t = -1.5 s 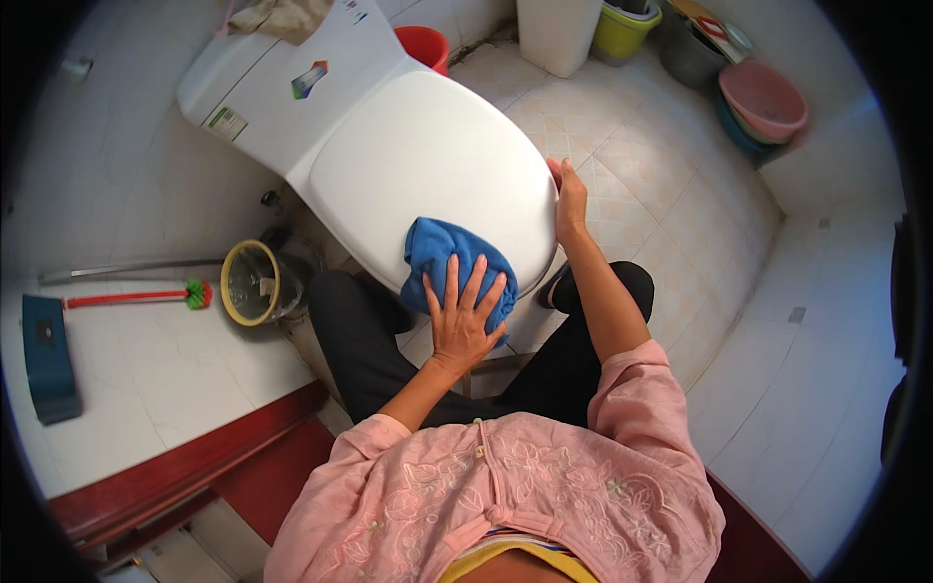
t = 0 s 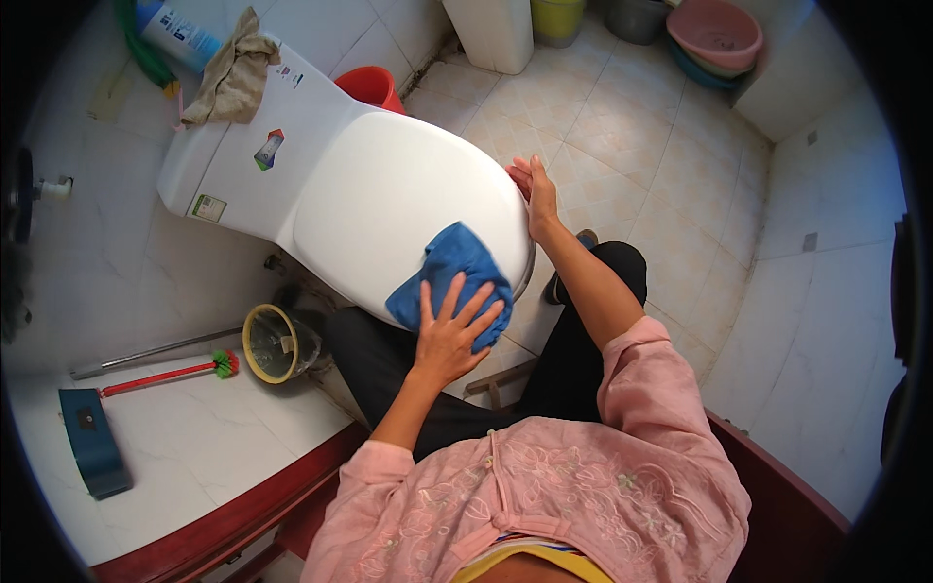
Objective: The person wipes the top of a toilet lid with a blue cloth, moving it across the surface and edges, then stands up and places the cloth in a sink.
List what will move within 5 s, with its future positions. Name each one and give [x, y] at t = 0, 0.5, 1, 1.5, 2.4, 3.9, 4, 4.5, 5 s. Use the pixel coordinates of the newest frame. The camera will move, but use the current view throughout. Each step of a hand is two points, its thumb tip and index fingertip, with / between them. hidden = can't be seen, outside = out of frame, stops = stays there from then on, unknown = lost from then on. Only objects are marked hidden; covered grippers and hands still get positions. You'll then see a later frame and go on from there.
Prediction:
blue cloth: [453, 283] [369, 219] [371, 166] [423, 255] [396, 162] [361, 217] [374, 250] [280, 240] [131, 338]
left hand: [487, 345]/[500, 300] [399, 214]/[387, 178] [403, 153]/[389, 129] [470, 281]/[467, 233] [439, 152]/[427, 125] [417, 252]/[401, 201] [433, 295]/[419, 238] [261, 269]/[294, 243] [147, 361]/[162, 296]
right hand: [534, 155]/[512, 161] [519, 162]/[507, 167] [518, 163]/[507, 170] [516, 163]/[503, 167] [523, 166]/[510, 172] [543, 203]/[543, 196] [541, 206]/[542, 196] [460, 240]/[464, 239] [258, 193]/[296, 185]

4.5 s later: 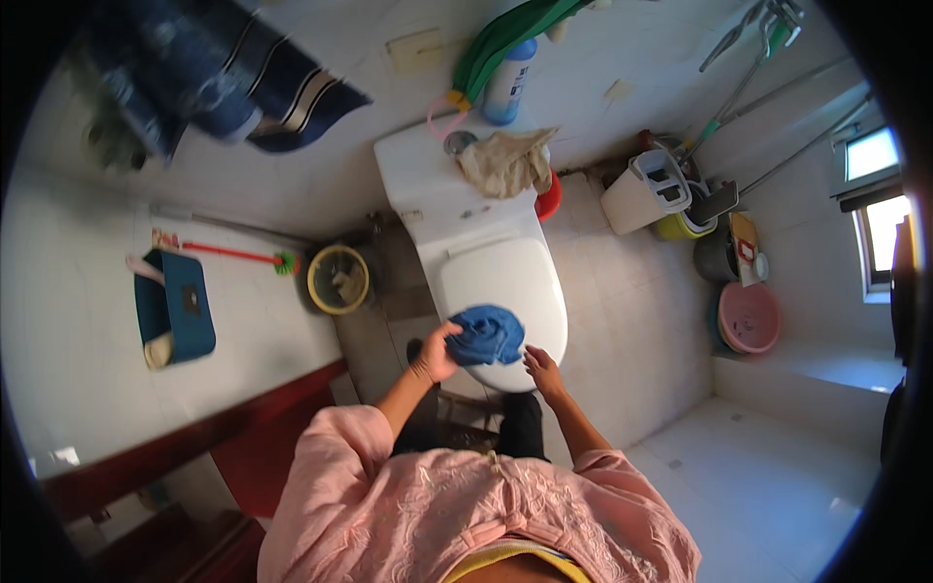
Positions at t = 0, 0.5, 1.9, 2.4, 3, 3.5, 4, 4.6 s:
blue cloth: [485, 335] [459, 369] [312, 481] [260, 492] [174, 450] [106, 381] [118, 344] [118, 344]
left hand: [457, 328]/[476, 323] [413, 375]/[444, 352] [312, 498]/[307, 489] [254, 503]/[255, 498] [158, 462]/[161, 455] [91, 399]/[92, 388] [110, 367]/[116, 361] [125, 348]/[133, 343]
right hand: [527, 356]/[525, 351] [520, 355]/[517, 331] [278, 499]/[284, 492] [224, 495]/[235, 494] [152, 443]/[159, 442] [91, 378]/[96, 366] [100, 340]/[108, 334] [84, 302]/[94, 297]

